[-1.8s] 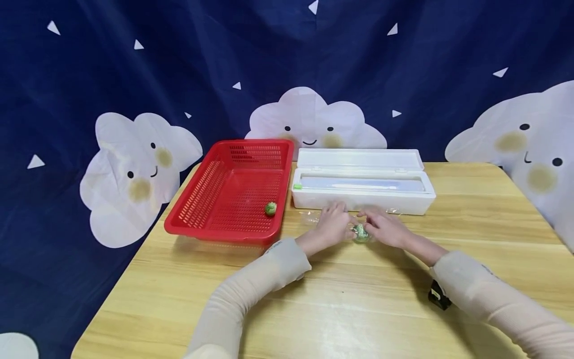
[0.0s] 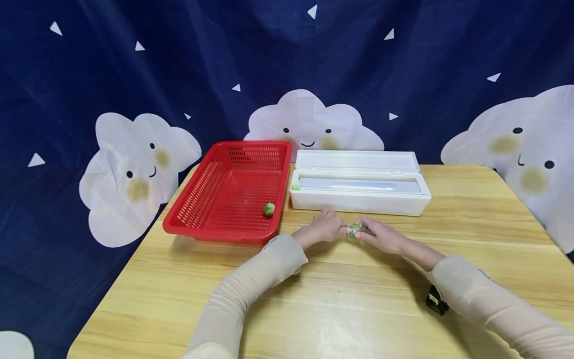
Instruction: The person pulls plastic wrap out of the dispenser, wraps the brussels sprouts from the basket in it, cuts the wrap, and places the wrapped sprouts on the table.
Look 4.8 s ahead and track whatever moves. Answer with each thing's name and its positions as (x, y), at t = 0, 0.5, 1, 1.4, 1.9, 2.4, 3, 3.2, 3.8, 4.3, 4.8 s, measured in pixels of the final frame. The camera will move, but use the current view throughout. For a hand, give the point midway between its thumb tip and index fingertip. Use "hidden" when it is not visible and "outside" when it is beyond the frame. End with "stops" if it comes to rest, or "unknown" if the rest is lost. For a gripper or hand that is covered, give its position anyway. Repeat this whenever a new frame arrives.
brussels sprout in plastic wrap: (353, 230) (352, 229) (355, 239) (359, 239) (364, 240) (366, 243) (364, 241) (362, 244) (356, 261) stops
left hand: (349, 230) (353, 231) (353, 235) (357, 232) (362, 241) (368, 245) (364, 245) (363, 249) (358, 244) (355, 256) (350, 265)
right hand: (354, 232) (354, 231) (360, 236) (369, 243) (371, 250) (379, 263) (367, 268) (363, 272) (355, 295) (364, 285) (356, 285)

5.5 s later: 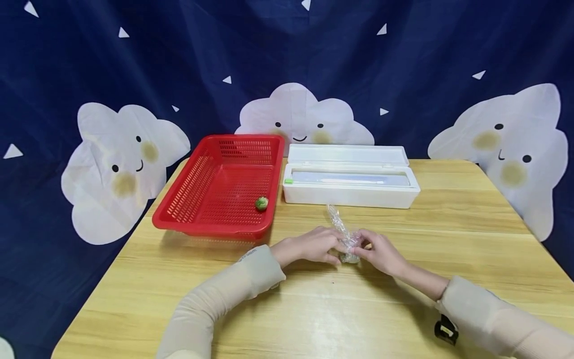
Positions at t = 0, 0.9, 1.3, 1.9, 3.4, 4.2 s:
left hand: (345, 261) (350, 248) (349, 253) (344, 254) (348, 240) (350, 242)
right hand: (350, 250) (351, 236) (351, 238) (351, 252) (348, 260) (348, 249)

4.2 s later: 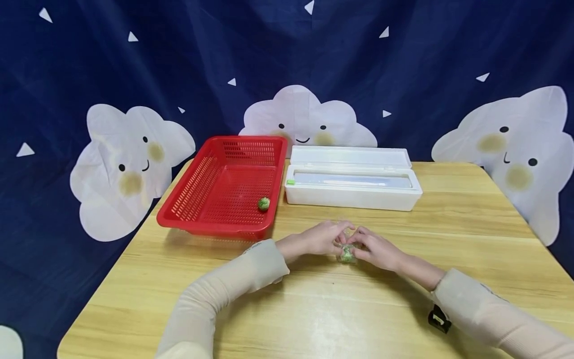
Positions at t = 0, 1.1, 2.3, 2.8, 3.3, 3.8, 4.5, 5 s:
brussels sprout in plastic wrap: (347, 253) (349, 250) (346, 248) (348, 244) (348, 240) stops
right hand: (348, 250) (346, 253) (347, 240) (349, 236) (350, 241) (350, 238) (350, 243) (352, 243)

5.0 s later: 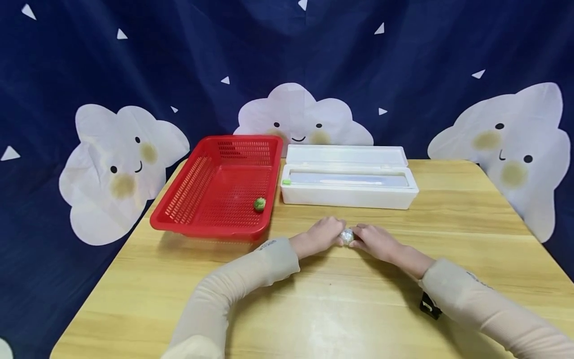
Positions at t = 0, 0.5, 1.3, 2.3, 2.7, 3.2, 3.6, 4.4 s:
brussels sprout in plastic wrap: (346, 236) (343, 231) (350, 219) (379, 214) (403, 213) (438, 212) (461, 215) (463, 217)
left hand: (342, 241) (341, 235) (349, 225) (337, 221) (333, 217) (324, 212) (317, 208) (320, 202)
right hand: (349, 243) (347, 230) (347, 223) (376, 215) (402, 213) (437, 212) (461, 215) (464, 214)

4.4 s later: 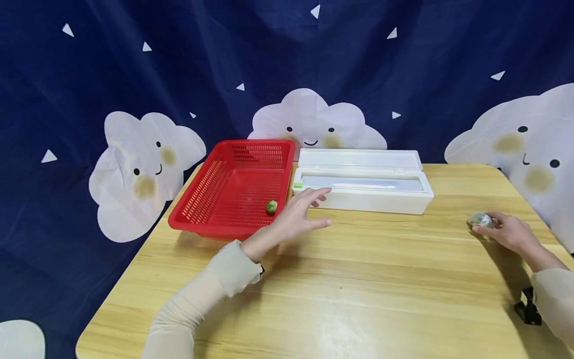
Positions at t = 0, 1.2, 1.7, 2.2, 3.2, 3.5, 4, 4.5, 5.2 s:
left hand: (330, 204) (299, 146) (301, 155) (304, 176) (304, 184) (307, 185) (308, 186) (310, 186) (322, 184)
right hand: (482, 220) (438, 175) (423, 179) (415, 187) (420, 182) (420, 176) (421, 171) stops

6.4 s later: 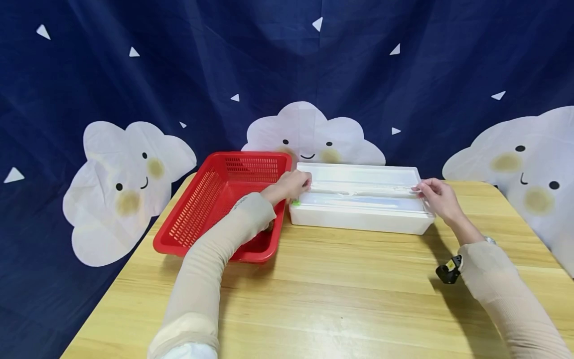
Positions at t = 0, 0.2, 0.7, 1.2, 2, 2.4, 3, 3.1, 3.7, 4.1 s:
clear plastic wrap sheet: (362, 196) (362, 194) (361, 195) (361, 194) (360, 194) (360, 193) (360, 191) (361, 190) (362, 186) (363, 183)
left hand: (307, 188) (308, 186) (309, 189) (308, 190) (304, 188) (303, 187) (302, 182) (302, 180) (302, 174) (302, 169)
right hand: (419, 187) (418, 187) (414, 189) (415, 190) (417, 189) (418, 189) (421, 184) (422, 183) (424, 178) (427, 174)

